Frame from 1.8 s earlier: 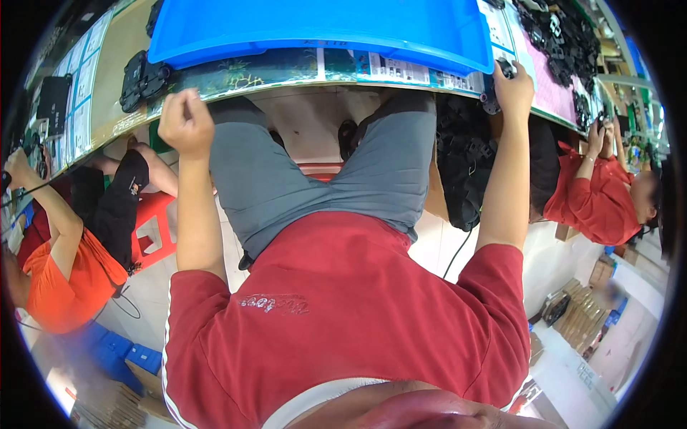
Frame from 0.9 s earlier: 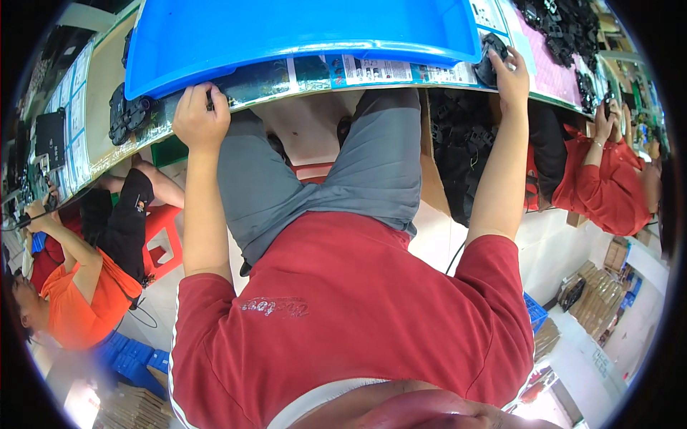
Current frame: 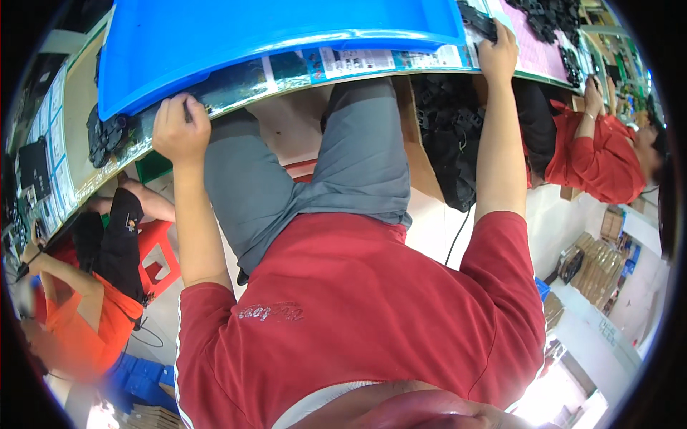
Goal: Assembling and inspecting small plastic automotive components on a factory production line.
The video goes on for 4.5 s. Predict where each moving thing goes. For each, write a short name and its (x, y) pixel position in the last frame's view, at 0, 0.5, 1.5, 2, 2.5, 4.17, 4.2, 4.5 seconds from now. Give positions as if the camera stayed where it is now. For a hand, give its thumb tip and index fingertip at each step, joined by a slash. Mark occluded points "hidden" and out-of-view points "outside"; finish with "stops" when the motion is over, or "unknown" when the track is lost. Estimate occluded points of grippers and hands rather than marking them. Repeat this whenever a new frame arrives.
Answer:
black toy car chassis: (478, 21) (457, 10) (468, 13) (478, 17) (478, 17) (517, 52) stops
left hand: (189, 99)/(190, 98) (184, 92)/(179, 93) (372, 91)/(378, 87) (374, 106)/(371, 98) (373, 106)/(373, 97) (366, 102)/(366, 94) stops
right hand: (488, 39)/(494, 18) (479, 30)/(488, 14) (480, 34)/(493, 20) (484, 36)/(495, 21) (484, 33)/(495, 21) (528, 71)/(532, 55) stops

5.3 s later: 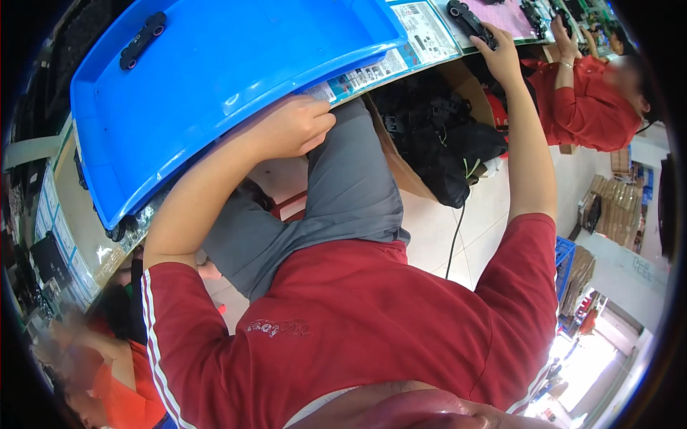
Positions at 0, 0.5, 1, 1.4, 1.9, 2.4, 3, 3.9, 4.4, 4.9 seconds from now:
black toy car chassis: (470, 24) (470, 28) (300, 186) (145, 233) (104, 220) hidden hidden (100, 282) hidden hidden
black toy car chassis with pink wheels: (143, 41) (143, 41) hidden hidden hidden hidden (152, 38) (210, 227) (251, 211) (405, 69)
left hand: (324, 132)/(322, 127) (326, 127)/(328, 118) (321, 173)/(318, 152) (136, 247)/(136, 236) (92, 232)/(100, 227) (84, 174)/(71, 170) (155, 52)/(139, 45) (207, 241)/(174, 185) (239, 228)/(212, 173) (201, 172)/(196, 166)
right hand: (474, 38)/(483, 23) (469, 38)/(483, 28) (340, 195)/(341, 162) (310, 97)/(315, 97) (311, 86)/(312, 82) (312, 93)/(313, 89) (308, 100)/(315, 99) (278, 182)/(267, 143) (287, 225)/(265, 186) (408, 103)/(415, 75)

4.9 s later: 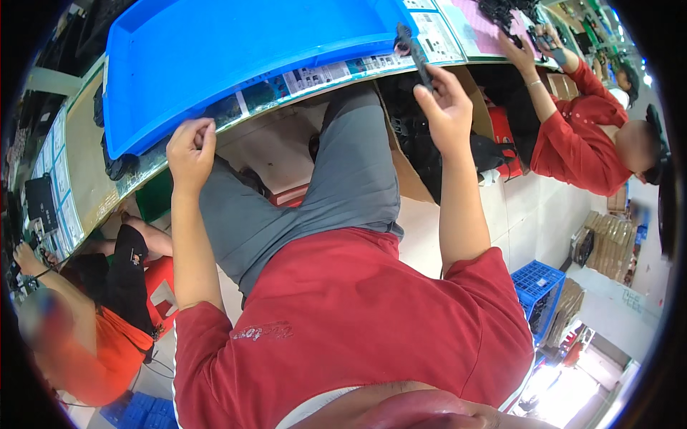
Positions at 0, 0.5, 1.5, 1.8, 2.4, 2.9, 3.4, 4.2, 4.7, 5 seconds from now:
black toy car chassis with pink wheels: (414, 57) (426, 26) stops
black plastic bracket with round plate: hidden (503, 33) (477, 31) (432, 34) (261, 104) (207, 151) (145, 174) (72, 224) (69, 235) (67, 244)
left hand: (215, 126)/(212, 120) (217, 123)/(215, 120) (216, 123)/(216, 119) (220, 122)/(219, 120) (214, 139)/(229, 123) (197, 156)/(213, 154) (144, 173)/(154, 187) (72, 230)/(78, 231) (69, 241)/(75, 239) (68, 251)/(74, 247)
right hand: (415, 89)/(423, 68) (418, 36)/(437, 30) (488, 36)/(474, 30) (459, 42)/(430, 32) (291, 96)/(271, 90) (235, 135)/(230, 135) (291, 178)/(291, 168) stops

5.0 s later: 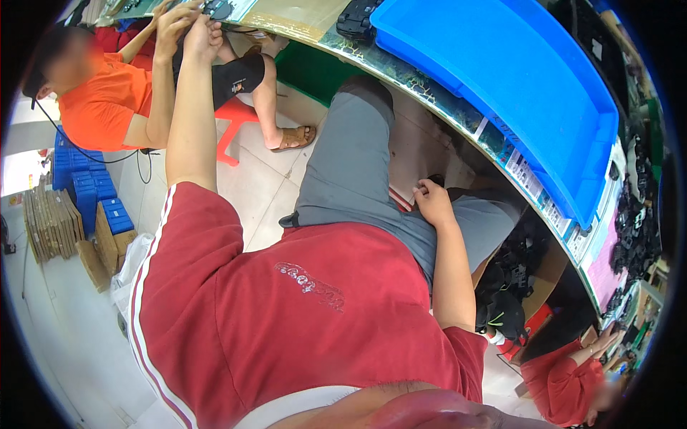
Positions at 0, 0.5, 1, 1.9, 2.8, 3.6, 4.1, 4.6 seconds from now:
black plastic bracket with round plate: (218, 9) hidden hidden (183, 37) stops
left hand: (208, 14)/(215, 18) (237, 26)/(248, 25) (341, 104)/(339, 104) (364, 112)/(358, 109) (366, 111)/(360, 109) (365, 111)/(360, 109) (355, 112)/(353, 103) (357, 105)/(353, 104)

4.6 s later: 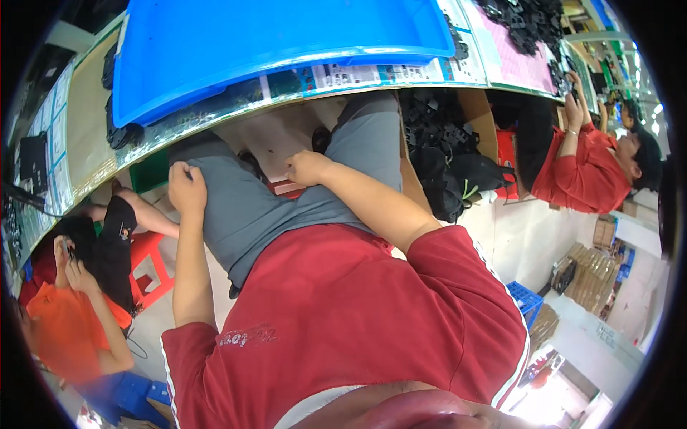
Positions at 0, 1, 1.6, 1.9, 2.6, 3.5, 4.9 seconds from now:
black plastic bracket with round plate: (59, 257) (59, 257) (59, 257) (104, 145) (99, 176) (208, 158) (515, 66)
left hand: (190, 168)/(187, 170) (193, 168)/(189, 171) (127, 162)/(122, 166) (107, 142)/(99, 156) (116, 170)/(108, 168) (216, 179)/(200, 159) (200, 159)/(199, 159)
right hand: (288, 176)/(288, 166) (295, 172)/(295, 163) (295, 171)/(295, 163) (294, 170)/(295, 161) (292, 173)/(292, 164) (229, 176)/(233, 160) (474, 60)/(480, 59)

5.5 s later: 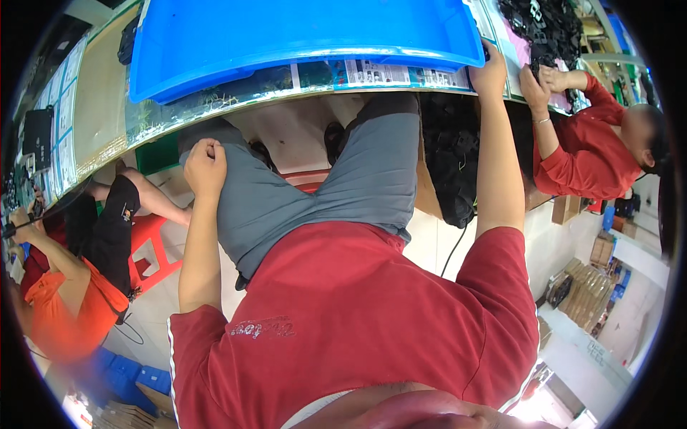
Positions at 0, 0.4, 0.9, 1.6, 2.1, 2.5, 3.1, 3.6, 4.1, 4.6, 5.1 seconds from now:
black toy car chassis with pink wheels: (484, 51) hidden hidden hidden (488, 69) (532, 67) hidden hidden hidden hidden hidden
black toy car chassis: hidden hidden hidden hidden (506, 51) (506, 51) (509, 55) (361, 125) (131, 132) (83, 123) (76, 116)
left hand: (216, 143)/(215, 145) (213, 145)/(212, 146) (222, 139)/(221, 141) (225, 141)/(223, 142) (220, 142)/(218, 143) (225, 136)/(222, 136) (226, 136)/(223, 138) (336, 161)/(337, 143) (122, 133)/(133, 124) (79, 120)/(78, 122) (70, 133)/(68, 145)
right hand: (468, 49)/(481, 39) (468, 52)/(482, 42) (469, 60)/(481, 45) (467, 56)/(479, 44) (475, 67)/(488, 58) (523, 72)/(533, 68) (504, 66)/(521, 65) (385, 154)/(405, 121) (308, 142)/(325, 144) (313, 155)/(317, 152) (316, 149)/(318, 147)

